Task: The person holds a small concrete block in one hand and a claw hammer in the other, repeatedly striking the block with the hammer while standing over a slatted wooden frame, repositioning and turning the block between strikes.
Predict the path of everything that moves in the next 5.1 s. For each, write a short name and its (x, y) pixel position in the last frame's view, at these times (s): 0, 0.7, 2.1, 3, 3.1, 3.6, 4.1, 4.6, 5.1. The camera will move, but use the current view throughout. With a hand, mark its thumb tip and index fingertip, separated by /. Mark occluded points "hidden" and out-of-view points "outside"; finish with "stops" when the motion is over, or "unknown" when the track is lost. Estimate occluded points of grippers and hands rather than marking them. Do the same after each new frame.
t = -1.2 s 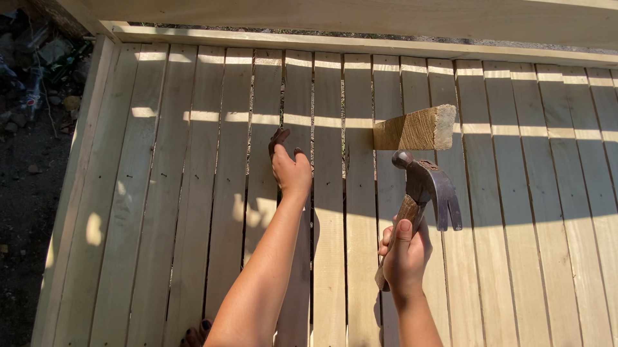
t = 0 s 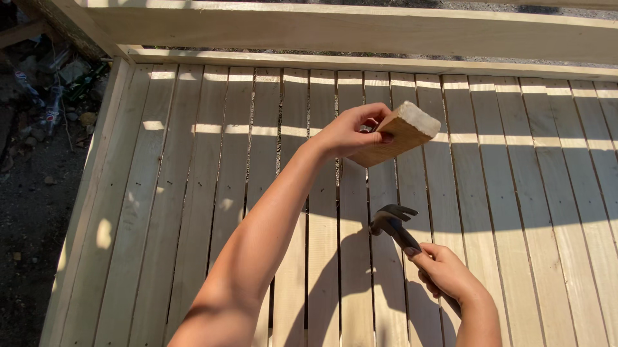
wooden block: (396, 135) (277, 138) (311, 140) (313, 137) (312, 131) (306, 132) (251, 163) (263, 165) (298, 148)
claw hammer with wooden handle: (408, 243) (407, 188) (377, 182) (347, 207) (349, 200) (361, 193) (354, 182) (354, 161) (337, 161)
left hand: (396, 140)/(398, 121) (290, 142)/(267, 126) (318, 153)/(308, 131) (321, 151)/(308, 127) (320, 145)/(306, 121) (318, 148)/(305, 122) (265, 168)/(255, 140) (278, 168)/(268, 142) (306, 160)/(287, 132)
right hand: (408, 249)/(415, 267) (407, 188)/(397, 201) (370, 206)/(363, 202) (343, 207)/(348, 211) (348, 214)/(350, 224) (360, 187)/(357, 207) (350, 183)/(346, 197) (352, 172)/(348, 185) (327, 180)/(329, 175)

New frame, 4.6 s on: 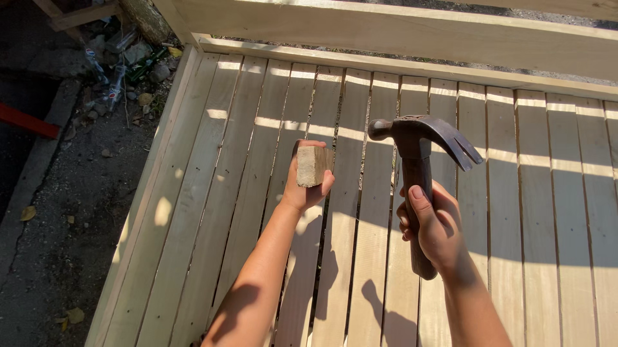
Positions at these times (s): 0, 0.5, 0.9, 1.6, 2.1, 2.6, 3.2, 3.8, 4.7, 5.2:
wooden block: (312, 166) (347, 151) (347, 153) (343, 142) (343, 141) (292, 131) (306, 135) (314, 137) (313, 134) (319, 129)
claw hammer with wooden handle: (417, 175) (407, 175) (421, 197) (377, 224) (375, 213) (372, 204) (366, 170) (354, 160) (360, 190) (335, 208)
left hand: (329, 172)/(323, 144) (357, 166)/(342, 136) (355, 168)/(341, 138) (350, 160)/(337, 132) (351, 157)/(338, 126) (309, 149)/(298, 117) (316, 148)/(306, 119) (321, 153)/(307, 128) (321, 148)/(304, 125) (326, 149)/(310, 124)
right hand: (415, 188)/(405, 199) (397, 195)/(393, 188) (420, 213)/(407, 218) (371, 224)/(371, 222) (369, 223)/(371, 231) (373, 200)/(367, 217) (349, 191)/(344, 178) (347, 182)/(349, 188) (351, 203)/(349, 213) (334, 214)/(342, 224)

